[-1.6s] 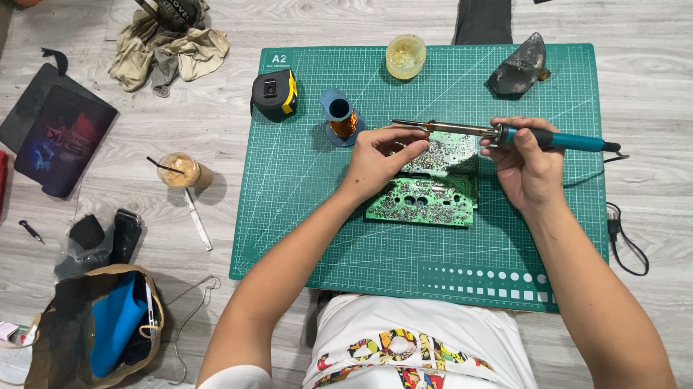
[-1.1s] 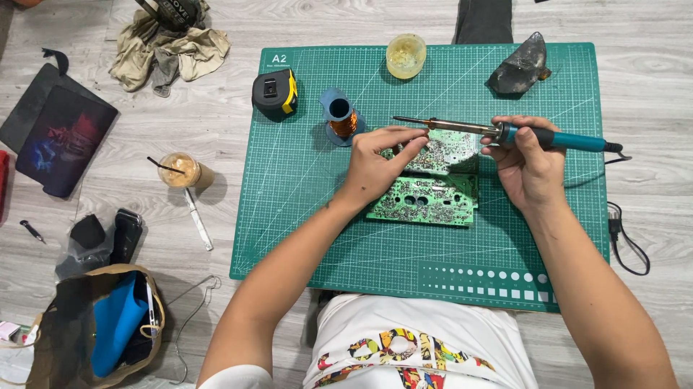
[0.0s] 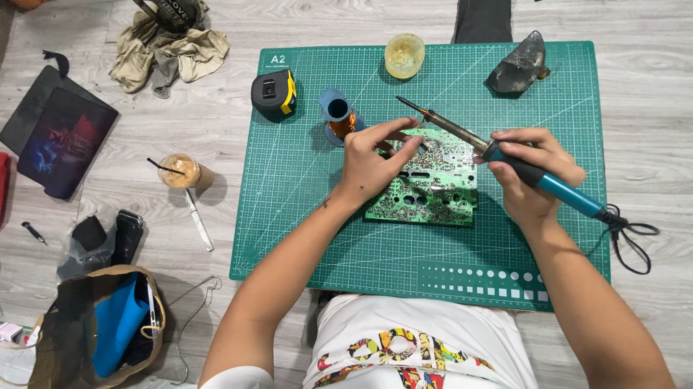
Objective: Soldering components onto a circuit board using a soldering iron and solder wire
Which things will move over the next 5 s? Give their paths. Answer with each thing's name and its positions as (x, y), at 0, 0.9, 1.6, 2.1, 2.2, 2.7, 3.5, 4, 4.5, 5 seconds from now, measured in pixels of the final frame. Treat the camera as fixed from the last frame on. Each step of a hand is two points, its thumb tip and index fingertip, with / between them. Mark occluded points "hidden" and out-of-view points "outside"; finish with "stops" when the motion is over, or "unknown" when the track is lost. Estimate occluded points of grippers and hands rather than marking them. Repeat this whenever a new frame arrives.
teal-handled soldering iron: (498, 153) (487, 162) (499, 153) (505, 149) (505, 149) (505, 149) (502, 153) (502, 155) (493, 160) (488, 164)
thin copper wire piece: (422, 121) (415, 127) (421, 123) (425, 121) (425, 122) (424, 122) (421, 122) (418, 124) (414, 130) (411, 133)
left hand: (419, 142)/(417, 119) (411, 136)/(410, 124) (418, 143)/(417, 120) (419, 144)/(422, 122) (421, 145)/(424, 122) (420, 142)/(424, 122) (414, 138)/(416, 124) (413, 134)/(414, 125) (409, 139)/(410, 131) (410, 141)/(408, 136)
right hand: (484, 166)/(499, 147) (473, 170)/(483, 153) (492, 162)/(499, 145) (503, 155)/(507, 137) (502, 155)/(505, 136) (501, 155)/(503, 137) (498, 159)/(500, 141) (496, 161)/(499, 144) (484, 166)/(491, 151) (476, 173)/(486, 158)

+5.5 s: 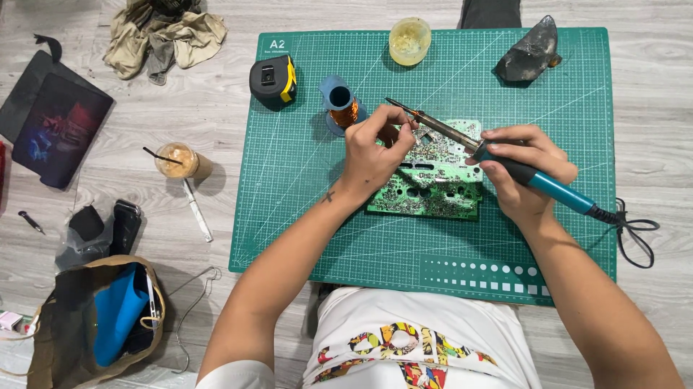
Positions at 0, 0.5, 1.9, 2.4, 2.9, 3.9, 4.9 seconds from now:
teal-handled soldering iron: (491, 156) (487, 156) (511, 137) (511, 131) stops
thin copper wire piece: (412, 121) (411, 120) (423, 120) (430, 127) (441, 132) (434, 135) (431, 129)
left hand: (409, 128)/(410, 125) (408, 127)/(409, 123) (406, 132)/(419, 114) (414, 145)/(422, 121) (425, 147)/(438, 121) (429, 144)/(435, 137) (416, 133)/(422, 120)
right hand: (480, 165)/(490, 150) (475, 165)/(485, 150) (525, 143)/(528, 124) (545, 125)/(531, 117) (544, 125)/(532, 117) stops

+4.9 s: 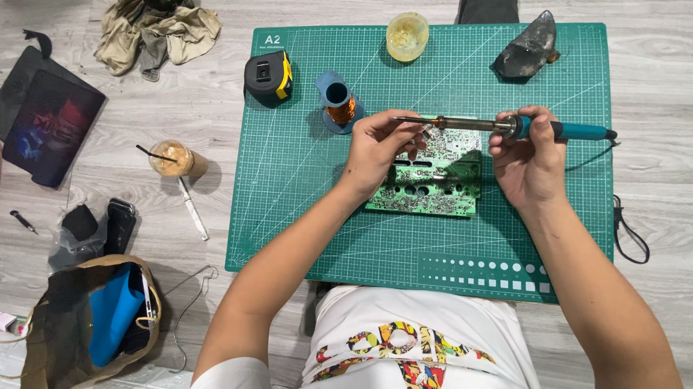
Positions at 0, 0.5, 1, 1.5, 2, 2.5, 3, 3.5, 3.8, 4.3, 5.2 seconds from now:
thin copper wire piece: (431, 126) (433, 129) (447, 141) (444, 140) (444, 141) (443, 148) (444, 151) (442, 154) (442, 155) stops
left hand: (415, 130)/(422, 117) (421, 135)/(428, 123) (430, 148)/(444, 139) (435, 154)/(448, 154) (427, 150)/(444, 145) (426, 154)/(440, 154) (425, 152)/(434, 158) (424, 150)/(432, 158) (425, 148)/(440, 157) (424, 157)/(431, 170) (428, 159)/(430, 172)
right hand: (540, 120)/(528, 112) (542, 119)/(529, 112) (553, 106)/(526, 95) (550, 104)/(529, 98) (555, 105)/(532, 98) (557, 111)/(534, 108) (558, 111)/(533, 111) (559, 110)/(534, 108) (557, 110)/(534, 111) (554, 110)/(530, 109) (550, 110)/(527, 108)

